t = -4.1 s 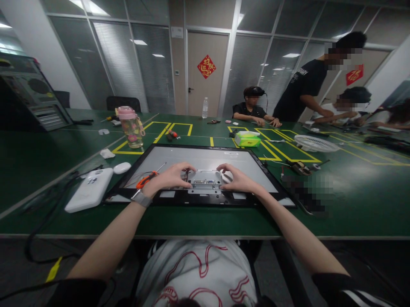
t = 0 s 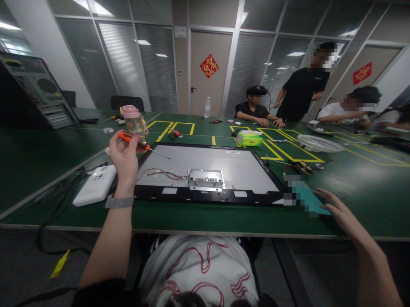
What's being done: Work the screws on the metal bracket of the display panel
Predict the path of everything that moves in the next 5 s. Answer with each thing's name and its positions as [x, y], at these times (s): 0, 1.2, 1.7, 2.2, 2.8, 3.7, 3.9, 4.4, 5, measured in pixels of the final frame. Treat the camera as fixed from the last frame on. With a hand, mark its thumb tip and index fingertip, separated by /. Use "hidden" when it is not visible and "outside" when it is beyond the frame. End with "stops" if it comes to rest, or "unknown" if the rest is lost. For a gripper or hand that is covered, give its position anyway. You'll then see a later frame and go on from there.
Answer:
orange and black screwdriver: [141, 144] [141, 145] [142, 146] [142, 146] [210, 151] [231, 154] [229, 156] [224, 158] [223, 160]
left hand: [137, 140]/[122, 131] [139, 141]/[122, 132] [140, 141]/[124, 132] [141, 141]/[124, 132] [210, 155]/[216, 143] [190, 174]/[190, 173] [193, 164]/[190, 167] [195, 167]/[195, 172] [196, 167]/[197, 171]

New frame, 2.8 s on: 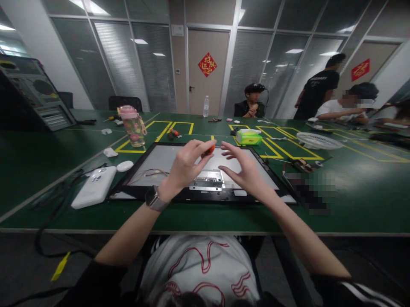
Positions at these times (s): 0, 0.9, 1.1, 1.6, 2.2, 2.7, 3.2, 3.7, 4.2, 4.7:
orange and black screwdriver: [209, 151] [230, 154] [229, 155] [223, 158] stops
left hand: [209, 155]/[215, 143] [189, 174]/[189, 173] [193, 164]/[190, 167] [195, 167]/[195, 172] stops
right hand: [224, 166]/[223, 145] [230, 149]/[238, 133] [228, 151]/[235, 136] [220, 159]/[225, 144] [216, 164]/[225, 148] [225, 155]/[223, 146] [223, 156]/[225, 151] [229, 151]/[222, 143] stops

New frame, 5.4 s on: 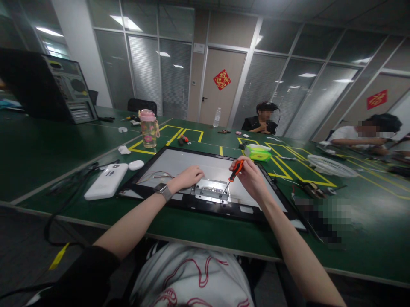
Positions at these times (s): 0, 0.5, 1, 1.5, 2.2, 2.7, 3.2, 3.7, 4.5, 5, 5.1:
right hand: [244, 162]/[239, 161] [244, 163]/[240, 160] [244, 162]/[238, 158] [238, 165]/[237, 161] [242, 164]/[240, 162] [238, 165]/[235, 159] [240, 164]/[234, 156] stops

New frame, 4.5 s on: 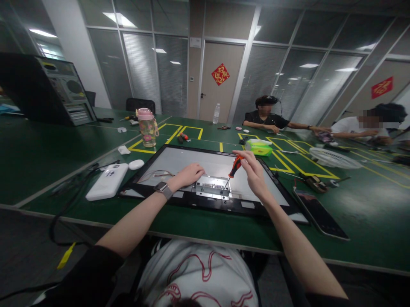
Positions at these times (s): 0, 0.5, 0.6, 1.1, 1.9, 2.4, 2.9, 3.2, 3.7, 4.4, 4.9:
orange and black screwdriver: [233, 171] [233, 170] [233, 170] [232, 169] [219, 170] [227, 172] stops
right hand: [241, 160]/[233, 154] [241, 160]/[234, 152] [239, 160]/[234, 151] [236, 161]/[233, 151] [219, 157]/[213, 157] [231, 158]/[227, 157] [233, 155]/[229, 155] [234, 155]/[226, 150] [234, 152]/[227, 151] [235, 153]/[229, 152] [234, 154]/[229, 153]

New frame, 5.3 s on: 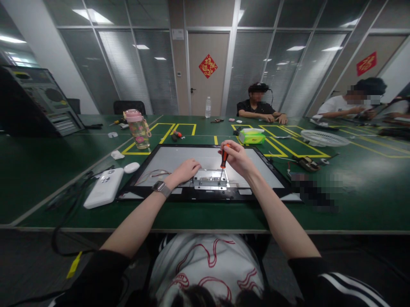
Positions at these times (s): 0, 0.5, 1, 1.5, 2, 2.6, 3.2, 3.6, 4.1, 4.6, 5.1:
right hand: [224, 148]/[224, 146] [221, 148]/[220, 144] [221, 147]/[219, 144] [221, 147]/[220, 144] [227, 141]/[220, 142] [222, 147]/[216, 142] [220, 147]/[218, 144] [222, 148]/[218, 144] [225, 144]/[218, 141] [222, 145]/[215, 145] [222, 145]/[217, 146]

